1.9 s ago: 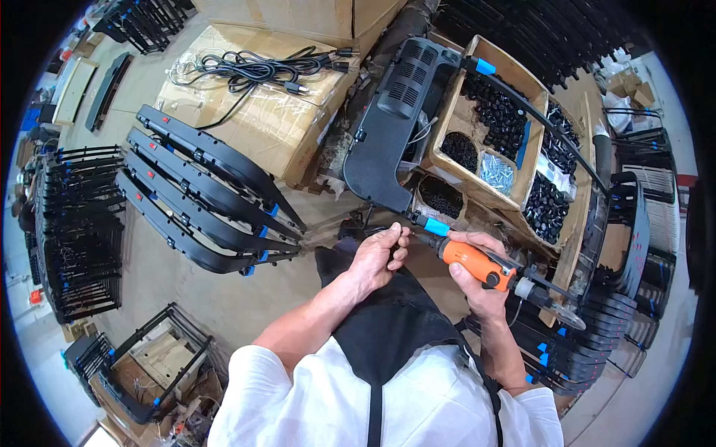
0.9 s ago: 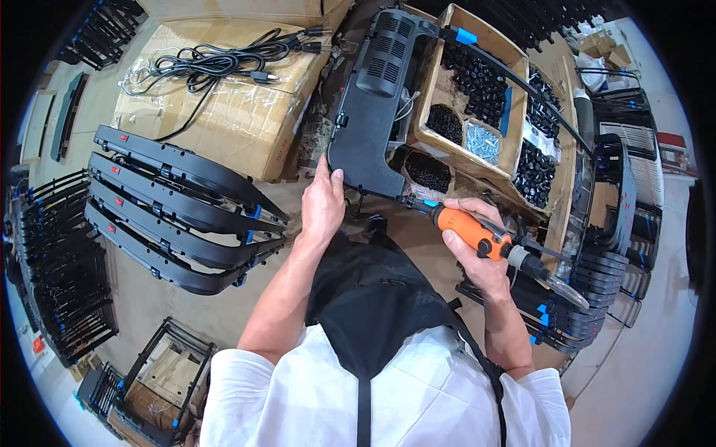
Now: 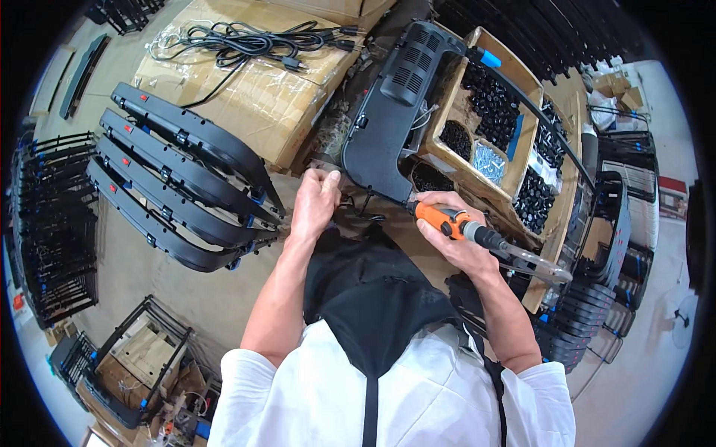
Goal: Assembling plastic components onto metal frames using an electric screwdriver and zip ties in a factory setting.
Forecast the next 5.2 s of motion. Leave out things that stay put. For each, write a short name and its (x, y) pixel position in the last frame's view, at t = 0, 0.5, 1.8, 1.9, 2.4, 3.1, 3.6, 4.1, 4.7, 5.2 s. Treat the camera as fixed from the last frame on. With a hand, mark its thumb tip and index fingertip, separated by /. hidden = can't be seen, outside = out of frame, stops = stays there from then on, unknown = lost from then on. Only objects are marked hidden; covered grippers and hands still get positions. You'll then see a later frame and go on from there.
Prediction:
orange power screwdriver: (450, 222) (448, 216) (418, 208) (416, 210) (431, 202) (427, 161) (402, 137) (395, 141) (449, 118) (546, 62)
handful of small black screws: hidden hidden hidden hidden (364, 206) (368, 179) (374, 195) (373, 175) (370, 152) (479, 81)
left hand: (339, 175)/(333, 180) (371, 205)/(380, 206) (373, 204)/(385, 212) (368, 204)/(381, 210) (360, 184)/(370, 192) (359, 149)/(371, 153) (369, 172)/(385, 173) (355, 175)/(367, 177) (363, 126)/(378, 132) (470, 59)/(482, 69)
right hand: (422, 226)/(424, 202) (422, 224)/(425, 198) (389, 211)/(389, 189) (390, 212)/(389, 190) (397, 207)/(401, 175) (398, 174)/(402, 135) (374, 147)/(376, 116) (369, 153)/(369, 130) (421, 131)/(425, 90) (528, 63)/(528, 43)

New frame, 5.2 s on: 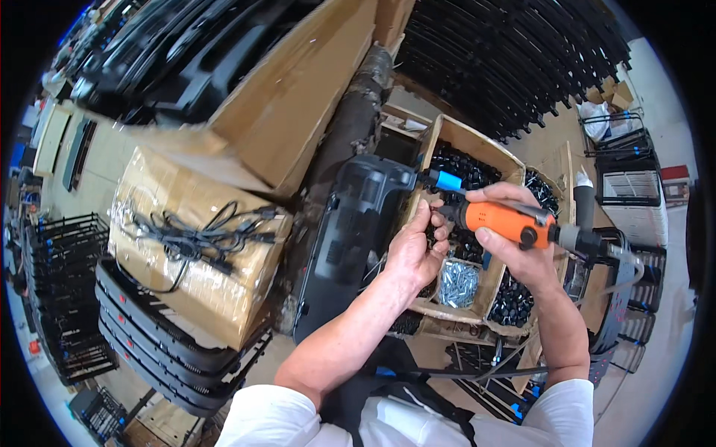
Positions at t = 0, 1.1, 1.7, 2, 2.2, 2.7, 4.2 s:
orange power screwdriver: (509, 223) (462, 165) (478, 171) (483, 180) (481, 175) (447, 142) (447, 173)
handful of small black screws: (431, 231) (426, 237) (415, 224) (406, 204) (408, 201) (411, 219) (376, 208)
left hand: (420, 201)/(435, 210) (424, 216)/(434, 217) (414, 201)/(423, 200) (394, 177)/(407, 181) (397, 174)/(410, 177) (406, 193)/(421, 193) (359, 185)/(374, 184)
right hand: (480, 234)/(487, 192) (440, 171)/(435, 152) (452, 174)/(453, 141) (453, 185)/(454, 148) (450, 180)/(451, 144) (410, 150)/(412, 122) (397, 190)/(394, 150)

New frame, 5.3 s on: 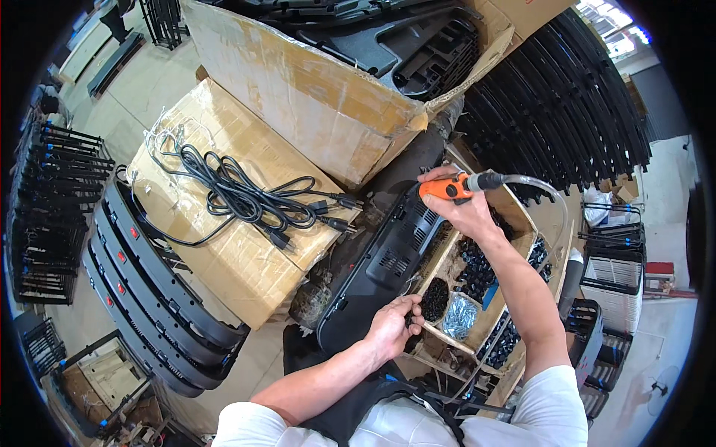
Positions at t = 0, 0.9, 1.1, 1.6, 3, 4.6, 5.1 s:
orange power screwdriver: (450, 188) outside (439, 397) (436, 351) stops
metal frame with vented plastic housing: (386, 268) (386, 268) (381, 259) (375, 270) hidden (193, 290) (193, 290)
left hand: (409, 299)/(420, 299) (413, 352)/(403, 348) (408, 377)/(386, 367) (409, 370)/(387, 365) (71, 405)/(66, 380) (213, 368)/(213, 367) (361, 386)/(360, 380)
right hand: (428, 199)/(428, 179) outside (441, 393)/(441, 390) (426, 414)/(419, 415) unknown

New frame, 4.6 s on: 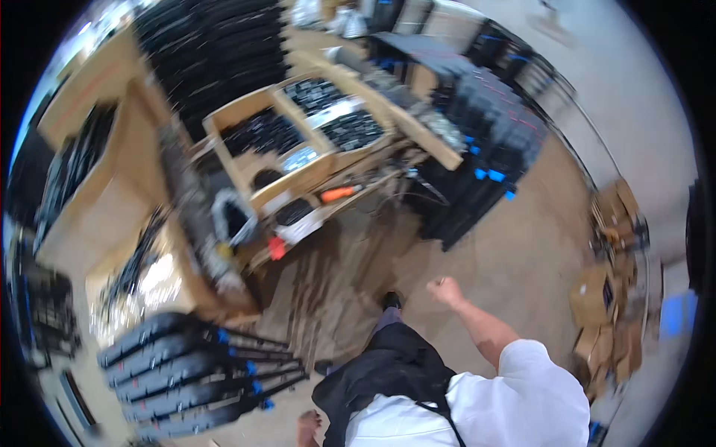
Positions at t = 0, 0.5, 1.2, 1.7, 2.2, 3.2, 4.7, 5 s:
black U-shaped metal frame: hidden (556, 161) (547, 218) (374, 124) (183, 198) (207, 185) stops
black pneumatic drill: hidden hidden hidden hidden hidden (411, 183) (473, 108) (473, 108)
left hand: (317, 414)/(319, 414) (353, 272)/(350, 272) (552, 244)/(544, 250) (373, 199)/(371, 205) (209, 249)/(214, 254) (259, 168)/(255, 169) (478, 99)/(478, 103) (477, 101)/(477, 105)
right hand: (428, 287)/(429, 289) (532, 167)/(533, 172) (488, 290)/(478, 287) (542, 239)/(536, 238) (463, 109)/(461, 113) (404, 183)/(408, 181) (471, 114)/(476, 121) (470, 116)/(475, 125)

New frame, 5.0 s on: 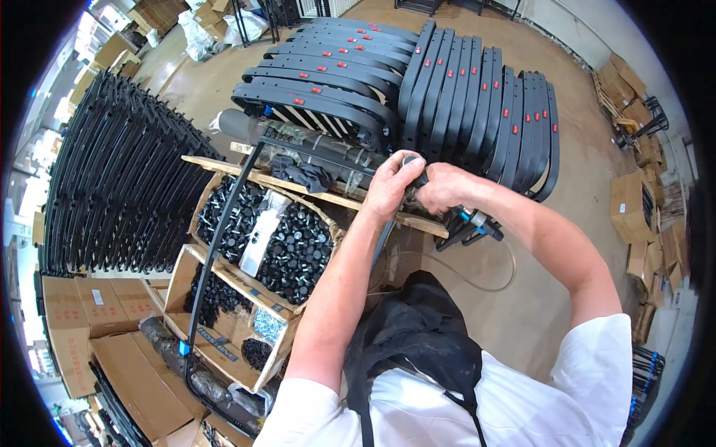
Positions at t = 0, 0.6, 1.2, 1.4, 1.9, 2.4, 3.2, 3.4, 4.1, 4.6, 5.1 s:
black pneumatic drill: (418, 174) (422, 162) (237, 113) (240, 115) (241, 116) (237, 119) (176, 252) (179, 253) (178, 257) (261, 315) (329, 352)
left hand: (420, 161)/(424, 161) (422, 141)/(428, 143) (229, 98)/(237, 100) (230, 101)/(239, 102) (233, 106)/(241, 105) (228, 105)/(234, 104) (164, 244)/(169, 239) (167, 245)/(172, 241) (162, 247)/(167, 241) (245, 307)/(254, 299) (323, 346)/(328, 338)
right hand: (420, 198)/(433, 206) (425, 185)/(433, 188) (241, 125)/(255, 121) (243, 125)/(255, 120) (248, 128)/(260, 130) (247, 130)/(253, 131) (182, 261)/(195, 253) (186, 263)/(200, 254) (188, 265)/(194, 262) (274, 332)/(295, 315) (341, 368)/(362, 356)

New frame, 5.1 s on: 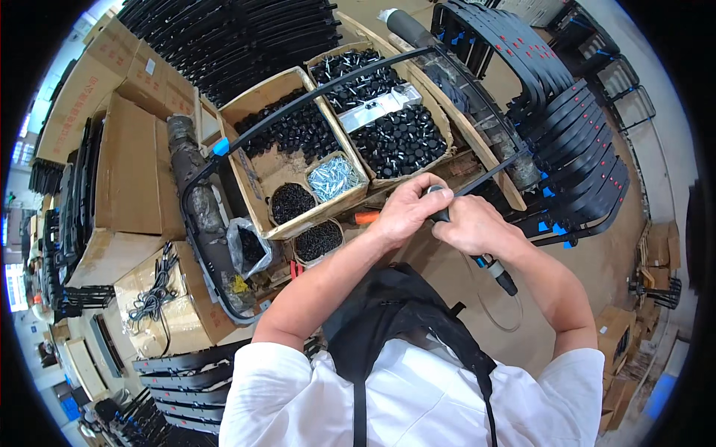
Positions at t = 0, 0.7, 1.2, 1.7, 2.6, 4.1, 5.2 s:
black pneumatic drill: (440, 208) (432, 217) (432, 216) (445, 212) (259, 203) stops
left hand: (449, 195)/(449, 193) (443, 209)/(441, 206) (442, 205)/(441, 203) (459, 207)/(457, 204) (246, 185)/(253, 200) (249, 186)/(250, 196) (244, 182)/(246, 194)
right hand: (443, 229)/(460, 233) (440, 240)/(449, 225) (440, 237)/(450, 235) (445, 237)/(450, 227) (272, 210)/(256, 184) (270, 210)/(251, 179) (269, 211)/(256, 193)

